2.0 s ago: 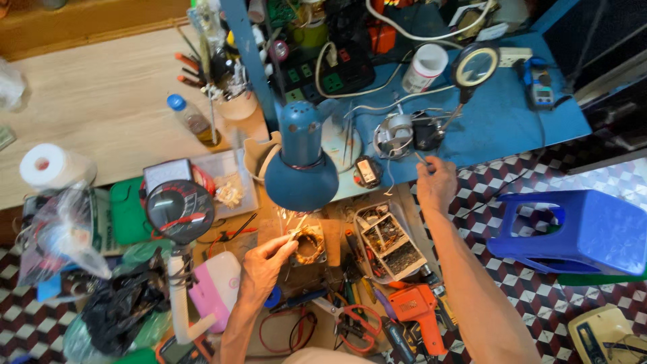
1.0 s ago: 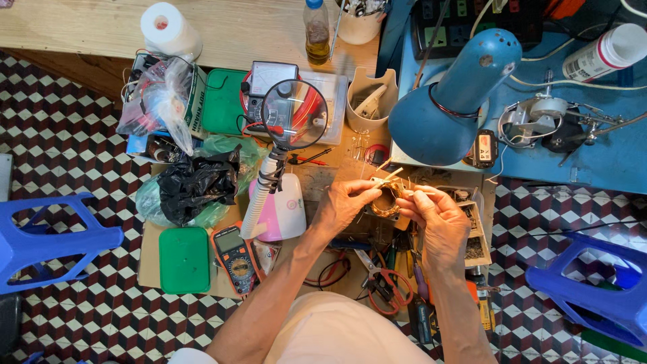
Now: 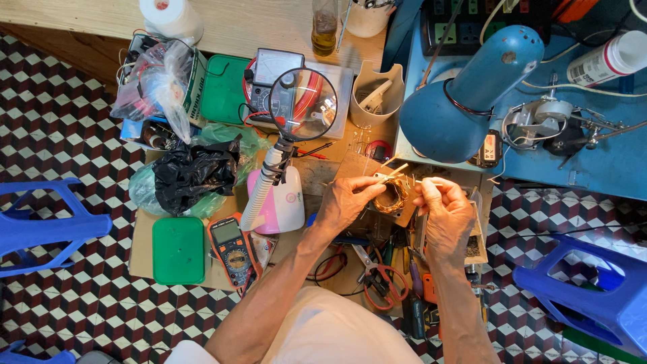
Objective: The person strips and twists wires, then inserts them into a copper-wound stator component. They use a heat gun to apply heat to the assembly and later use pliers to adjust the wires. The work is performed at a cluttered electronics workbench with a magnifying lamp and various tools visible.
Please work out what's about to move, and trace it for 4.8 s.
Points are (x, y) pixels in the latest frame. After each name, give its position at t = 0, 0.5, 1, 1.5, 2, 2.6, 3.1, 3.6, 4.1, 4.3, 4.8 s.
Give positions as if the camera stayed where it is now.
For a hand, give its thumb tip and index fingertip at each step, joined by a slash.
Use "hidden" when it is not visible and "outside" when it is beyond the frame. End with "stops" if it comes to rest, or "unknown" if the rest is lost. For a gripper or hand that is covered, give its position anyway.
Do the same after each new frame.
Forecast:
short pale insulating sleeve: (421, 183) (405, 177) (404, 179) (407, 182) (406, 183) (408, 192) (407, 188) (402, 185) (419, 183) (415, 183) (410, 186)
right hand: (427, 184)/(425, 181) (413, 181)/(409, 176) (412, 183)/(407, 178) (418, 182)/(412, 176) (419, 182)/(411, 177) (419, 192)/(411, 187) (419, 188)/(410, 183) (412, 183)/(402, 178) (430, 178)/(418, 172) (424, 180)/(412, 175) (420, 183)/(408, 177)

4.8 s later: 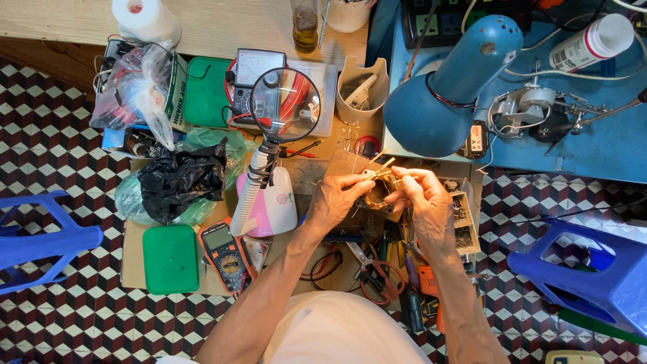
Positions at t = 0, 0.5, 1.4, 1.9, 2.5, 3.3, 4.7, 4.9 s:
red-handled scissors: (370, 270) (370, 270) (370, 270) (370, 270) (370, 270) (370, 270) (438, 279) (429, 255)
thin bamboo stick: (373, 175) (375, 176) (369, 181) (375, 181) (375, 183) (371, 193) (345, 188) (341, 187)
short pale insulating sleeve: (398, 181) (399, 183) (445, 175) (519, 154) stops
left hand: (371, 185)/(371, 175) (372, 185)/(372, 177) (370, 188)/(369, 180) (374, 192)/(372, 182) (376, 191)/(374, 180) (372, 201)/(369, 188) (365, 186)/(364, 181) (365, 185)/(362, 180)
right hand: (408, 177)/(396, 172) (410, 181)/(399, 176) (454, 175)/(448, 170) (542, 144)/(535, 148) (480, 236)/(473, 234) (478, 286)/(470, 283) (413, 299)/(432, 286) (414, 258)/(412, 268)

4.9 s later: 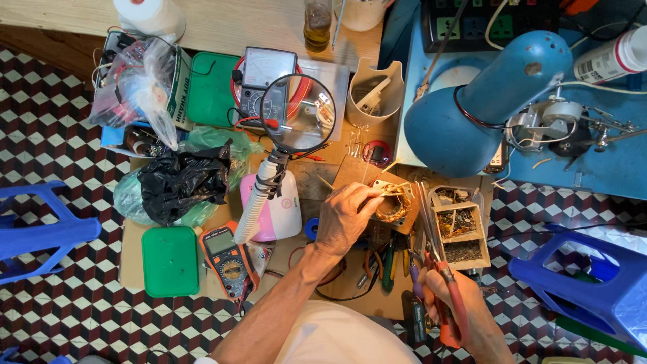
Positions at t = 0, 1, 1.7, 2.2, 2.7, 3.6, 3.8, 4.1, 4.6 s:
red-handled scissors: (441, 268) (443, 253) (438, 248) (438, 250) (435, 252) (438, 249) (436, 244) stops
thin bamboo stick: (354, 200) (366, 195) (367, 196) stops
right hand: (427, 273)/(423, 283) (434, 259)/(442, 284) (423, 255)/(431, 271) (424, 257)/(433, 274) (420, 259)/(436, 277) (427, 253)/(432, 274) (424, 249)/(428, 269) (422, 250)/(425, 265) (421, 243)/(427, 263)

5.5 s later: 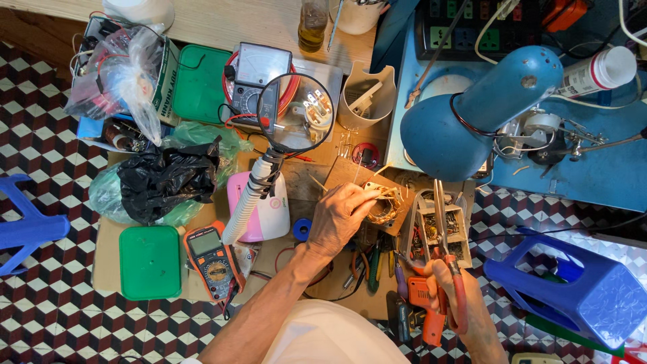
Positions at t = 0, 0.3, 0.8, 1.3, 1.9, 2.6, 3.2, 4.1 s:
red-handled scissors: (448, 258) (440, 263) (441, 264) (440, 262) (426, 239) (434, 217) (442, 219) (428, 213)
left hand: (371, 204)/(376, 193) (374, 208)/(375, 186) (373, 210)/(371, 178) (371, 210)/(369, 179) (378, 207)/(369, 173) stops
right hand: (440, 259)/(426, 274) (430, 266)/(416, 278) (431, 265)/(418, 278) (430, 265)/(419, 278) (416, 246)/(427, 260) (435, 236)/(439, 242) (438, 227)/(444, 248) (417, 221)/(425, 232)

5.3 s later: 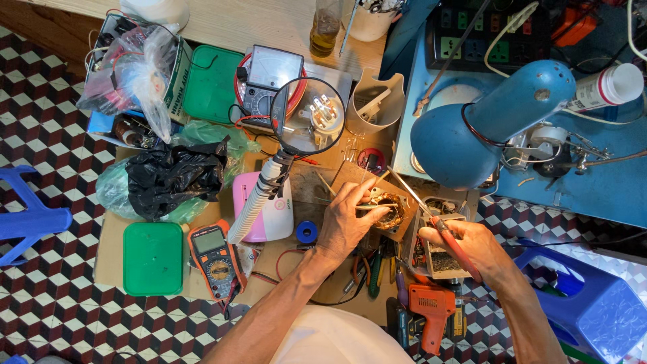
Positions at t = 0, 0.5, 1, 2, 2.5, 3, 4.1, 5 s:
red-handled scissors: (435, 221) (467, 238) (406, 300) (394, 278) stops
left hand: (388, 211)/(375, 178) (382, 206)/(374, 180) (365, 198)/(376, 181) (361, 210)/(373, 175) (358, 209)/(360, 199) (369, 212)/(366, 202) stops
right hand: (424, 232)/(427, 237) (455, 243)/(460, 252) (390, 313)/(409, 324) (377, 221)/(383, 202) (386, 212)/(388, 198) (392, 205)/(396, 193) (400, 177)/(396, 170) (402, 177)/(401, 177)

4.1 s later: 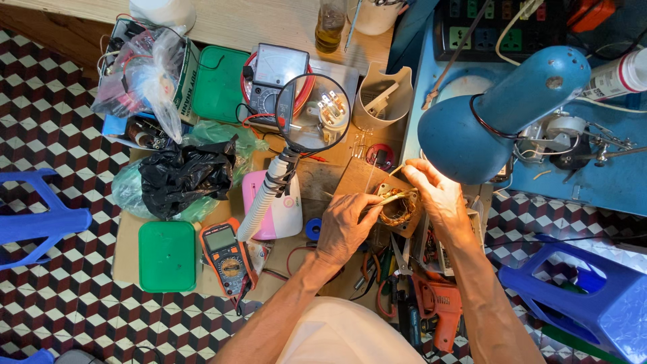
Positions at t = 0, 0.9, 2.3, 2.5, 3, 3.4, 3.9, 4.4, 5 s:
left hand: (379, 209)/(375, 200) (379, 209)/(377, 199) (379, 210)/(378, 201) (379, 211)/(378, 201) (379, 210)/(378, 200) (381, 209)/(380, 199) (388, 211)/(381, 190) (384, 197)/(382, 188) (379, 197)/(378, 190)
right hand: (410, 171)/(406, 165) (412, 172)/(411, 172) (414, 180)/(410, 177) (416, 184)/(411, 179) (409, 185)/(406, 180) (404, 187)/(401, 183) (403, 189)/(400, 185) (405, 187)/(401, 182) (412, 191)/(412, 177)

